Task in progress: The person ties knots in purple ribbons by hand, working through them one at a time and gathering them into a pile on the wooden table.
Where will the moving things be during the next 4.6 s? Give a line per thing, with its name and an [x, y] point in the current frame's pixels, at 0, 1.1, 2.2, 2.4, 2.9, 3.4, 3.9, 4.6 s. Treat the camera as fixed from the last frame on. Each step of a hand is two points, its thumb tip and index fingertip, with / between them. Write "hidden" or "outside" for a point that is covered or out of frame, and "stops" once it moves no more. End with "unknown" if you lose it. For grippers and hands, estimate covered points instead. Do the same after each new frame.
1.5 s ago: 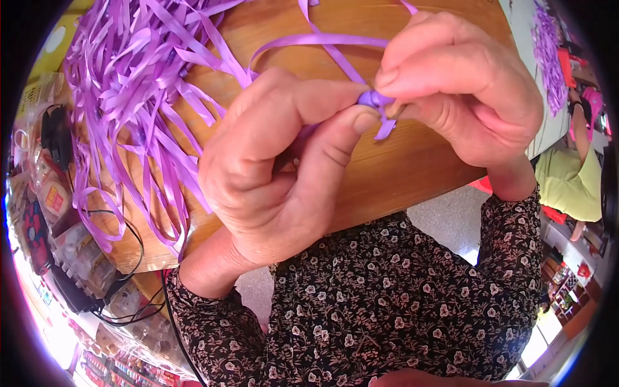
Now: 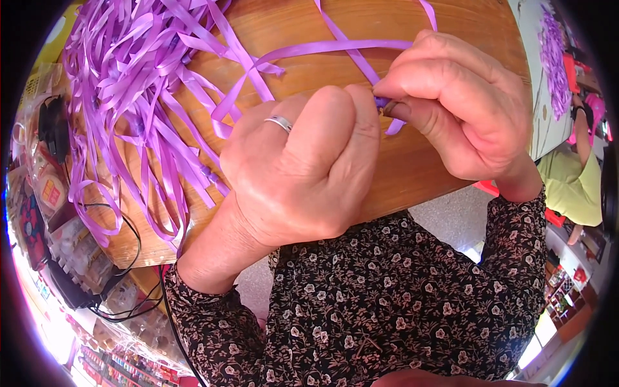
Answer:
purple ribbon with clasp: [381, 101] [373, 69] [374, 67] [375, 69] [375, 77] [373, 92] [393, 70] [375, 70]
left hand: [339, 114]/[368, 85] [354, 59]/[360, 55] [352, 74]/[354, 48] [353, 73]/[357, 50] [356, 85]/[357, 64] [344, 101]/[352, 81] [372, 88]/[377, 62] [355, 77]/[358, 52]
right hand: [393, 109]/[391, 87] [396, 74]/[382, 53] [399, 79]/[393, 54] [401, 78]/[395, 59] [404, 85]/[399, 64] [396, 101]/[383, 78] [423, 79]/[411, 49] [398, 80]/[388, 56]

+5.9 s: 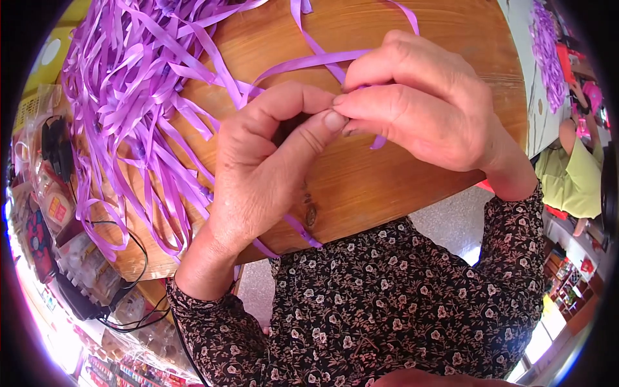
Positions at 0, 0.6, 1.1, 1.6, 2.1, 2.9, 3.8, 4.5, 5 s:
purple ribbon with clasp: [340, 104] [347, 126] [374, 163] [341, 104] [317, 100] [321, 95] [330, 99] [340, 102] [343, 116]
left hand: [338, 117]/[345, 111] [331, 133]/[333, 137] [360, 162]/[354, 170] [326, 114]/[332, 100] [300, 110]/[304, 83] [303, 108]/[301, 82] [313, 112]/[310, 88] [322, 121]/[318, 94] [320, 130]/[319, 110]
right hand: [362, 121]/[356, 97] [371, 129]/[363, 110] [374, 162]/[381, 140] [379, 127]/[356, 79] [373, 101]/[351, 65] [364, 100]/[334, 79] [362, 107]/[349, 91] [369, 107]/[356, 90] [374, 116]/[361, 101]

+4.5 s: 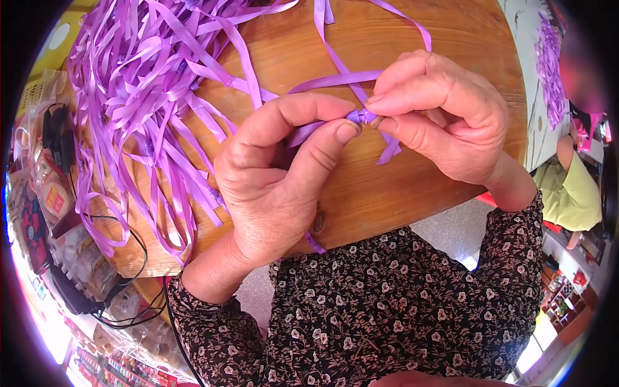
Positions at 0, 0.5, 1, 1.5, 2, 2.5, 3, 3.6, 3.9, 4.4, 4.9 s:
purple ribbon with clasp: [361, 116] [363, 129] [372, 147] [359, 110] [365, 121] [371, 126] [366, 130] [367, 132] [372, 137] [374, 138] [384, 149]
left hand: [342, 133]/[340, 106] [339, 141]/[341, 122] [340, 153]/[346, 134] [346, 117]/[344, 75] [358, 133]/[354, 123] [356, 144]/[364, 121] [344, 145]/[355, 120] [349, 144]/[360, 123] [361, 148]/[369, 132] [367, 151]/[377, 140] [365, 159]/[369, 135]
right hand: [386, 122]/[378, 107] [390, 131]/[383, 118] [394, 145]/[389, 145] [391, 125]/[379, 110] [393, 121]/[383, 104] [396, 131]/[392, 105] [394, 140]/[389, 120] [392, 142]/[387, 124] [392, 151]/[389, 127] [392, 151]/[387, 126] [400, 154]/[395, 120]

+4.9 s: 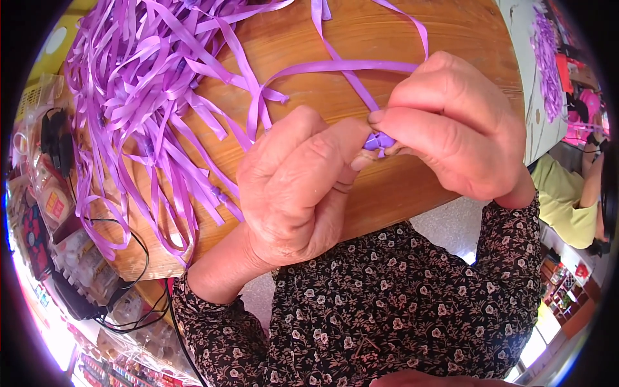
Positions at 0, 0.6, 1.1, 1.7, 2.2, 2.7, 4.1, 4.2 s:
purple ribbon with clasp: [378, 141] [393, 175] [356, 97] [357, 96] [363, 109] [374, 148] [339, 96] [341, 94]
left hand: [360, 153]/[363, 128] [341, 197]/[371, 162] [345, 109]/[347, 104] [341, 108]/[351, 105] [343, 112]/[362, 117] [365, 152]/[371, 153] [318, 98]/[326, 102] [320, 100]/[328, 104]
right hand: [394, 146]/[388, 112] [395, 189]/[401, 165] [376, 117]/[364, 101] [384, 115]/[369, 70] [390, 121]/[367, 83] [400, 147]/[399, 131] [406, 98]/[367, 113] [397, 112]/[366, 105]

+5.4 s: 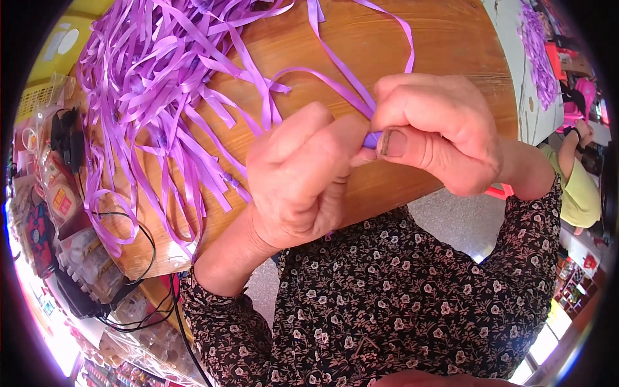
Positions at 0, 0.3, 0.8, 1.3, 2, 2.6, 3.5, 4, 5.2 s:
purple ribbon with clasp: [371, 140] [376, 137] [347, 89] [357, 93] [373, 103] [392, 140] [393, 106] [392, 104] [374, 97]
left hand: [360, 140]/[365, 133] [353, 160]/[364, 131] [334, 93]/[337, 94] [343, 98]/[358, 95] [360, 107]/[370, 110] [372, 147]/[381, 137] [376, 124]/[376, 121] [366, 117]/[365, 111] [356, 118]/[360, 105]
right hand: [381, 158]/[382, 136] [380, 124]/[388, 161] [375, 110]/[359, 67] [382, 103]/[370, 69] [391, 112]/[393, 86] [400, 125]/[410, 162] [426, 78]/[424, 122] [432, 85]/[421, 116] [407, 99]/[393, 77]

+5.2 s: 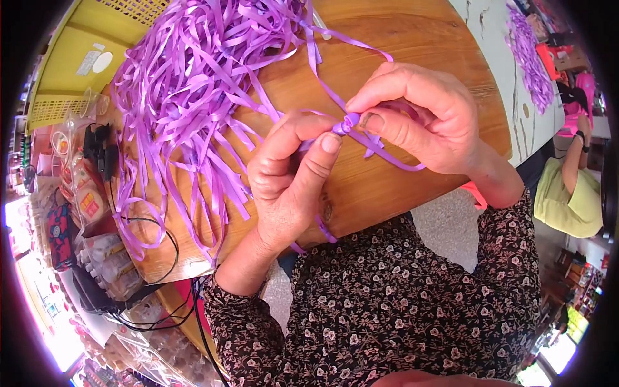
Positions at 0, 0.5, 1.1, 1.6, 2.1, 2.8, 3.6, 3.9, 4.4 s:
purple ribbon with clasp: [347, 124] [348, 147] [345, 187] [334, 175] [246, 172] [125, 225] [96, 316] [80, 274] [64, 321]
bunch of purple ribbon loops: [130, 193] [130, 193] [130, 193] [130, 193] [130, 193] [130, 193] [62, 209] [39, 270] [58, 334]
left hand: [335, 141]/[338, 131] [333, 160]/[334, 150] [336, 191]/[338, 184] [331, 183]/[330, 171] [258, 171]/[273, 150] [124, 235]/[132, 228] [79, 320]/[72, 298] [44, 254]/[46, 255] unknown
right hand: [372, 123]/[359, 108] [376, 142]/[369, 131] [359, 185]/[353, 175] [343, 179]/[335, 172] [278, 207]/[235, 177] [105, 229]/[91, 200] [49, 196]/[48, 192] [33, 267]/[39, 280] [74, 239]/[67, 233]

